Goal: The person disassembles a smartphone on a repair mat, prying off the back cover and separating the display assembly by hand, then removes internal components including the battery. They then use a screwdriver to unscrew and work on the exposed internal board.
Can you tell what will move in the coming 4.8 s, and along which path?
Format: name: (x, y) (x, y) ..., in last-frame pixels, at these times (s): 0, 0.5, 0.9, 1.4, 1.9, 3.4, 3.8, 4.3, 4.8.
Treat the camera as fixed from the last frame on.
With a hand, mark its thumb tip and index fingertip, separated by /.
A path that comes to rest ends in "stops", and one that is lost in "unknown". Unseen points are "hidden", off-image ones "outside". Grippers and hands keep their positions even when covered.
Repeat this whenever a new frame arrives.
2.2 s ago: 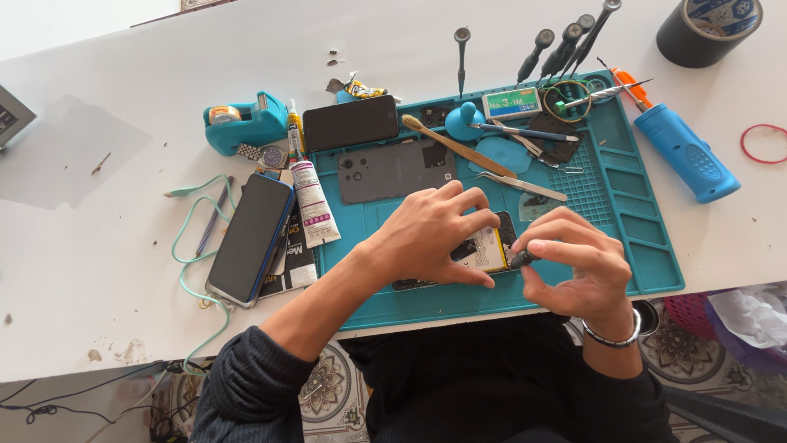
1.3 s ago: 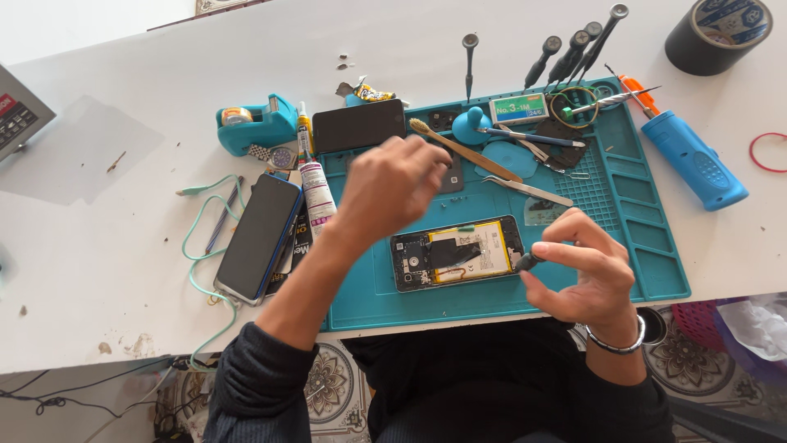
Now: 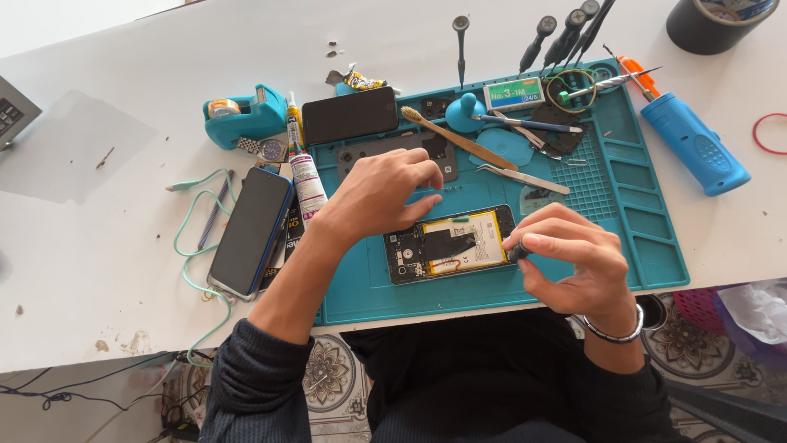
dark grey precision screwdriver: (519, 252) (530, 249) (533, 258) (527, 255) (525, 255) (567, 206) (562, 212) (537, 228) (540, 226)
left hand: (435, 198)/(430, 190) (437, 205)/(441, 201) (437, 204)/(441, 201) (435, 201)/(433, 198) (436, 204)/(434, 197) (450, 181)/(438, 179) (474, 181)/(471, 190) (482, 185)/(483, 203) (481, 187)/(482, 204)
right hand: (519, 259)/(523, 231) (512, 264)/(536, 232) (538, 272)/(551, 246) (520, 269)/(536, 242) (526, 268)/(533, 239) (554, 210)/(621, 192) (557, 219)/(617, 210) (535, 236)/(595, 245) (536, 232)/(596, 244)

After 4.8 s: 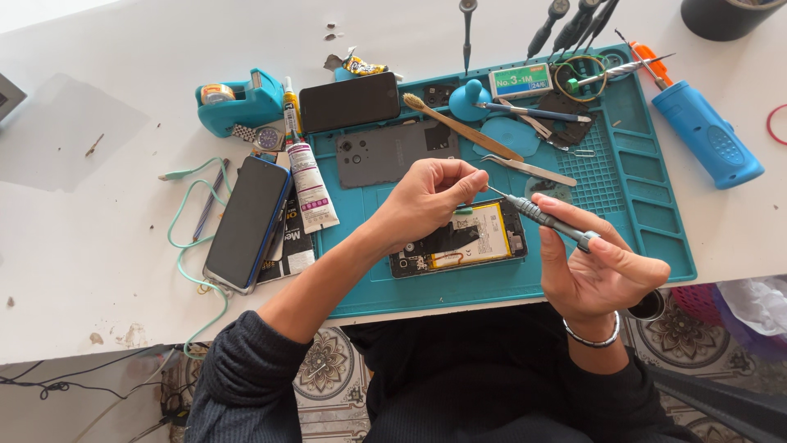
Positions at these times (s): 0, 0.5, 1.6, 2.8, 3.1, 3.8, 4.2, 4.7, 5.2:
dark grey precision screwdriver: (545, 219) (544, 220) (562, 209) (551, 211) (550, 210) (544, 204) (551, 213) (557, 217) (550, 217)
tiny screw: (488, 186) (488, 188) (503, 214) hidden hidden hidden hidden hidden hidden
left hand: (484, 178)/(485, 195) (484, 178)/(485, 195) (501, 228)/(500, 212) (506, 266)/(516, 221) (506, 267)/(516, 222) (474, 199)/(475, 158) (499, 239)/(500, 217) (498, 239)/(492, 231) (496, 237)/(492, 231)
right hand: (541, 225)/(602, 239) (541, 226)/(604, 238) (560, 215)/(619, 208) (545, 213)/(579, 205) (542, 213)/(577, 206) (539, 211)/(565, 197) (546, 217)/(595, 206) (555, 218)/(609, 209) (547, 220)/(597, 211)

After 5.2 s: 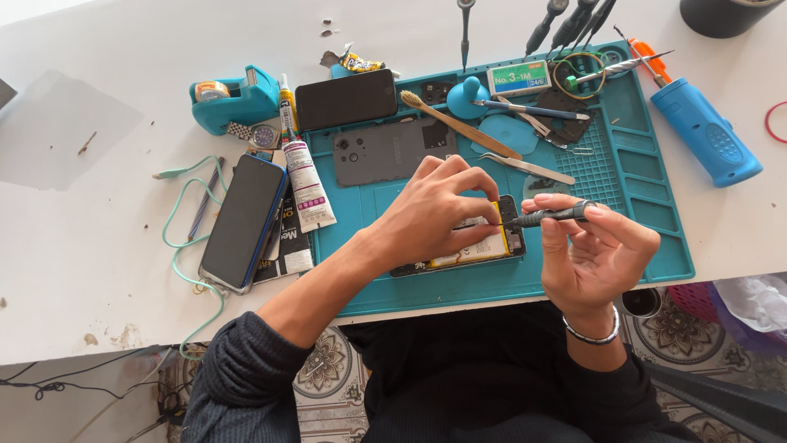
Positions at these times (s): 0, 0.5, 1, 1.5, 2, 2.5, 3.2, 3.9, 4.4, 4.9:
dark grey precision screwdriver: (548, 215) (537, 221) (543, 219) (544, 218) (540, 218) (551, 199) (532, 197) (529, 190) stops
left hand: (494, 236)/(490, 229) (495, 235)/(492, 226) (494, 232)/(485, 223) (493, 229)/(485, 221) (494, 233)/(487, 224) (502, 272)/(503, 225) (508, 266)/(502, 228) (435, 170)/(439, 162) (452, 192)/(444, 180) (457, 185)/(447, 182)
right hand: (545, 219)/(595, 209) (523, 232)/(572, 212) (534, 227)/(585, 212) (533, 226)/(582, 213) (527, 227)/(574, 212) (542, 203)/(589, 192) (528, 207)/(554, 189) (523, 202)/(548, 176) (529, 197)/(547, 177) (531, 207)/(553, 182)

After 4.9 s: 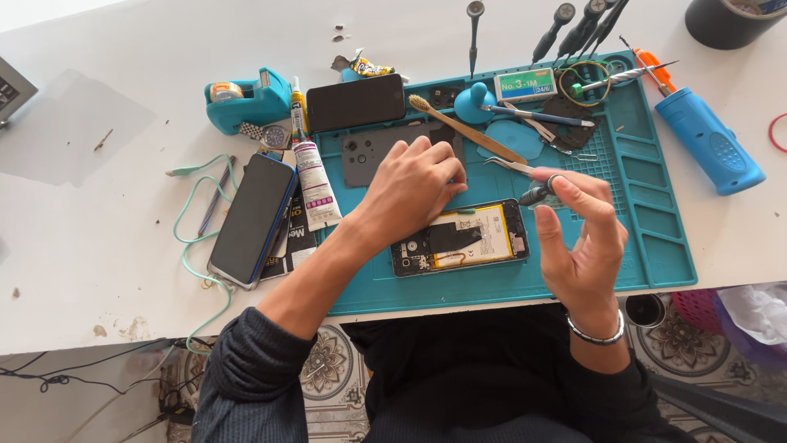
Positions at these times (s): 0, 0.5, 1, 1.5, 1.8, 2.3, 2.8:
dark grey precision screwdriver: (536, 193) (533, 193) (533, 192) (547, 196) (569, 195) (564, 197) (566, 211)
left hand: (462, 188)/(453, 186) (461, 176)/(456, 167) (462, 192)/(457, 178) (458, 192)/(452, 188) (454, 176)/(449, 174) (463, 185)/(458, 183) (481, 205)/(479, 206)
right hand: (535, 210)/(557, 187) (531, 208)/(554, 179) (531, 210)/(553, 176) (529, 205)/(571, 187) (549, 203)/(605, 191) (543, 205)/(600, 189) (556, 213)/(622, 207)

